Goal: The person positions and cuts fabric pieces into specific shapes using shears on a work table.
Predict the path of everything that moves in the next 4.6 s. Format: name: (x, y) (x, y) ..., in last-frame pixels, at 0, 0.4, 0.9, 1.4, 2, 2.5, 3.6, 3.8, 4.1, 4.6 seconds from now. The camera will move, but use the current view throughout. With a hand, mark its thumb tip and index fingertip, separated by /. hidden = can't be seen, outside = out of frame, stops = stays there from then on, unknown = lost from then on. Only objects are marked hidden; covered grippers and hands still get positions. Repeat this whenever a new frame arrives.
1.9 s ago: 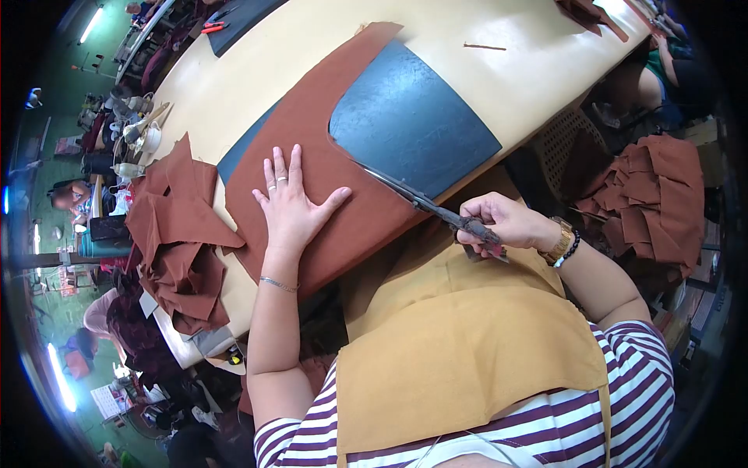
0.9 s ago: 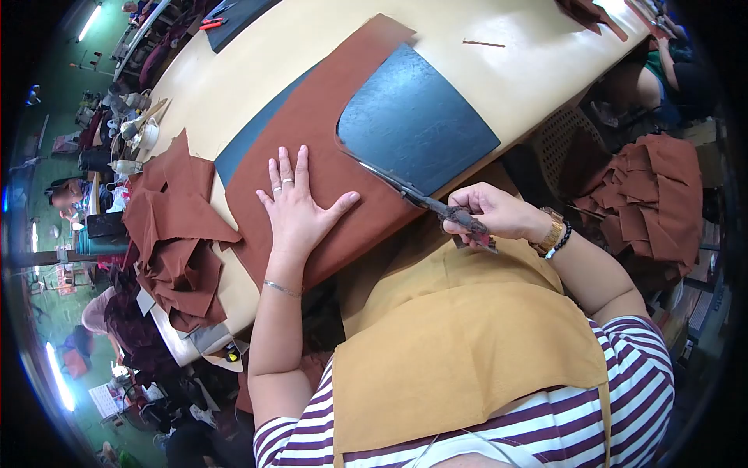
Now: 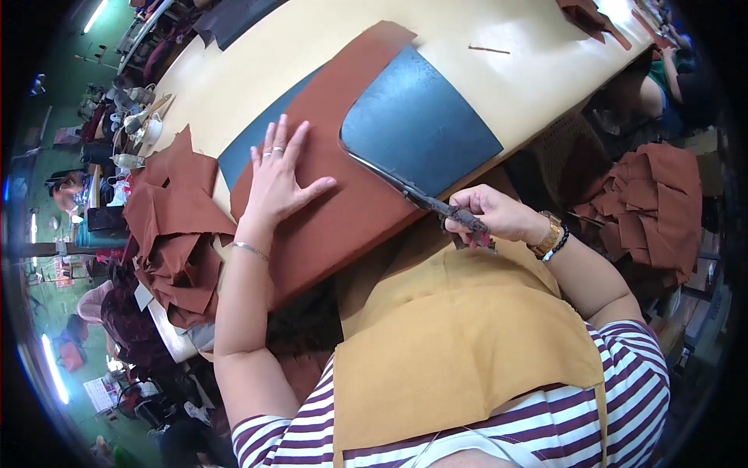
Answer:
rust-brown fabric piece: (325, 199) (325, 192) (325, 182) (331, 182) (337, 181) (344, 190) (347, 197) (347, 200) (352, 207) (360, 213)
right hand: (444, 227)/(454, 231) (444, 225)/(447, 228) (442, 219)/(445, 225) (437, 218)/(446, 223) (439, 216)/(450, 221) (439, 219)/(454, 223) (430, 212)/(442, 219) (436, 217)/(448, 224) (432, 214)/(446, 223) (429, 213)/(440, 223)

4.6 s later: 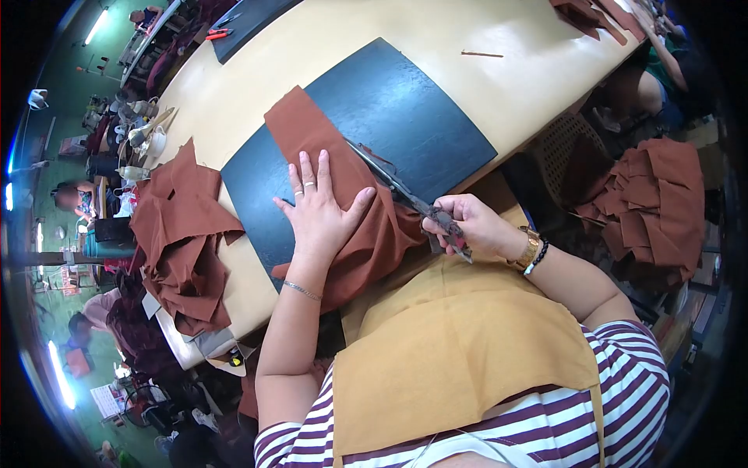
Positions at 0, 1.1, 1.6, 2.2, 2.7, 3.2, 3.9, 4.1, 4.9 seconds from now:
large metal shears with wrapped handles: (414, 201) (421, 183) (450, 180) (452, 184) (464, 197) (461, 199) (460, 199) (461, 199) (449, 186)
rust-brown fabric piece: (356, 222) (336, 177) (348, 196) (346, 178) (345, 178) (351, 183) (350, 186) stops
left hand: (369, 194)/(320, 154) (351, 185)/(324, 158) (357, 135)/(356, 107) (355, 199)/(383, 170) (353, 196)/(378, 166) (357, 202)/(384, 174) (359, 203)/(387, 179) stops
right hand: (421, 221)/(434, 230) (458, 197)/(444, 226) (491, 197)/(482, 222) (487, 211)/(491, 223) (510, 220)/(504, 241) (495, 235)/(498, 243) (491, 235)/(493, 241) (491, 234)/(493, 240) (480, 215)/(487, 223)

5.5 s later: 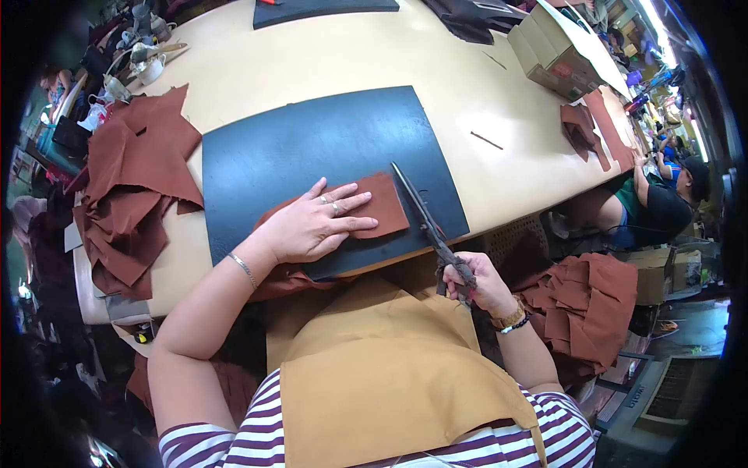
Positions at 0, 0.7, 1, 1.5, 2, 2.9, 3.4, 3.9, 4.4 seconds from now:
large metal shears with wrapped handles: (435, 236) (443, 235) (469, 217) (533, 129) (538, 156) stops
rust-brown fabric piece: (341, 216) (166, 217) (104, 196) (128, 176) stops
rust-brown fabric piece: hidden hidden hidden hidden (615, 304) (629, 281) (458, 87) (356, 149) (436, 127)
right hand: (445, 269)/(445, 276) (454, 266)/(450, 275) (475, 252)/(471, 264) (526, 151)/(529, 149) (520, 264)/(523, 265) (682, 281)/(686, 285) (361, 207)/(342, 192) (411, 235)/(402, 222) (497, 142)/(502, 120)

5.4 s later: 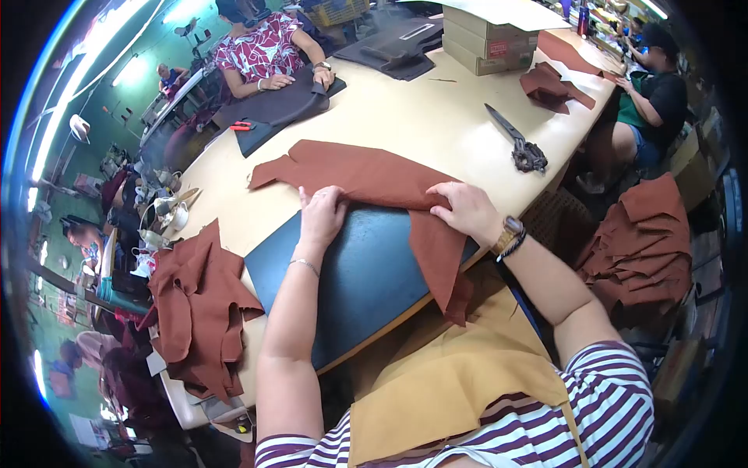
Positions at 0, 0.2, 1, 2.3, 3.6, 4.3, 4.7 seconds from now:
large metal shears with wrapped handles: (518, 142) (518, 142) (518, 142) (500, 196) (449, 276) (451, 273) (449, 269)
rust-brown fabric piece: (374, 178) (388, 173) (335, 265) (286, 251) (261, 271) stops
left hand: (344, 203)/(341, 192) (291, 178)/(291, 177) (324, 311)/(304, 294) (385, 278)/(373, 226) (405, 253)/(394, 227) (408, 257)/(397, 228) (412, 259)/(402, 230)
right hand: (435, 208)/(433, 190) (388, 140)/(389, 135) (463, 198)/(465, 191) (512, 218)/(512, 222) (455, 290)/(456, 300) (458, 289)/(457, 297) (453, 284)/(455, 293)

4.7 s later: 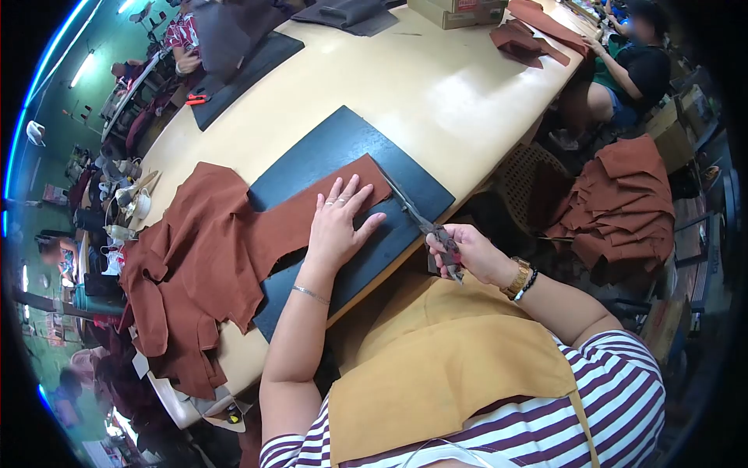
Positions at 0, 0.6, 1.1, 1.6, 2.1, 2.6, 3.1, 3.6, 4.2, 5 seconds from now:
large metal shears with wrapped handles: (423, 223) (420, 221) (420, 207) (430, 198) (435, 202) (418, 232) (426, 232) (437, 237) (438, 241) (387, 212)
rust-brown fabric piece: (222, 243) (226, 244) (233, 240) (266, 198) (232, 193) (249, 212) (266, 211) (275, 197) (278, 198) (274, 208)
left hand: (382, 217)/(369, 186) (388, 221)/(373, 190) (380, 222)/(366, 192) (318, 231)/(295, 195) (284, 234)/(253, 194) (364, 258)/(370, 228) (392, 262)/(395, 232) (391, 257)/(395, 230) (383, 253)/(384, 228) (300, 244)/(281, 235)
right hand: (429, 240)/(432, 250) (426, 238)/(432, 250) (434, 224)/(432, 240) (458, 208)/(456, 229) (471, 216)/(474, 229) (466, 239)/(466, 248) (465, 238)/(469, 247) (463, 247)/(470, 253) (463, 255)/(471, 260) (457, 244)/(464, 254)

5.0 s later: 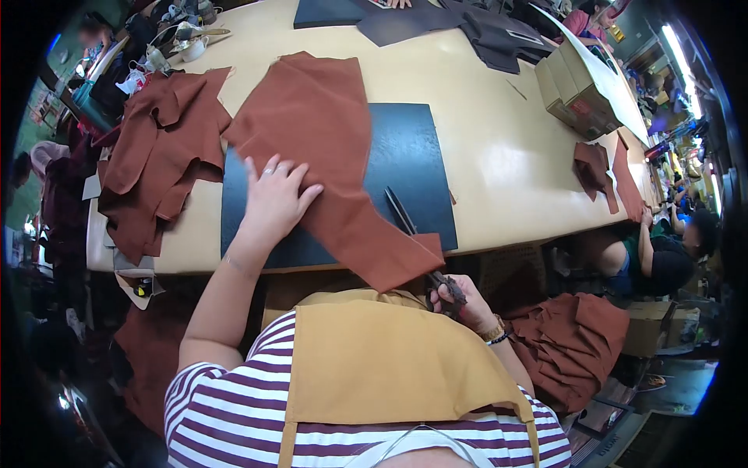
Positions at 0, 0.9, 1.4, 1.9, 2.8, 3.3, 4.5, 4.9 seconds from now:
large metal shears with wrapped handles: (407, 222) (406, 216) (409, 219) (408, 218) (399, 224) (430, 283) stops
rust-brown fabric piece: (318, 146) (302, 184) (288, 189) (289, 185) (280, 169) (290, 174) (295, 180) hidden
left hand: (313, 190)/(301, 169) (327, 94)/(318, 85) (339, 84)/(321, 63) (362, 101)/(341, 91) (327, 217)/(325, 164) (348, 259)/(365, 238) (371, 249)/(389, 233) unknown

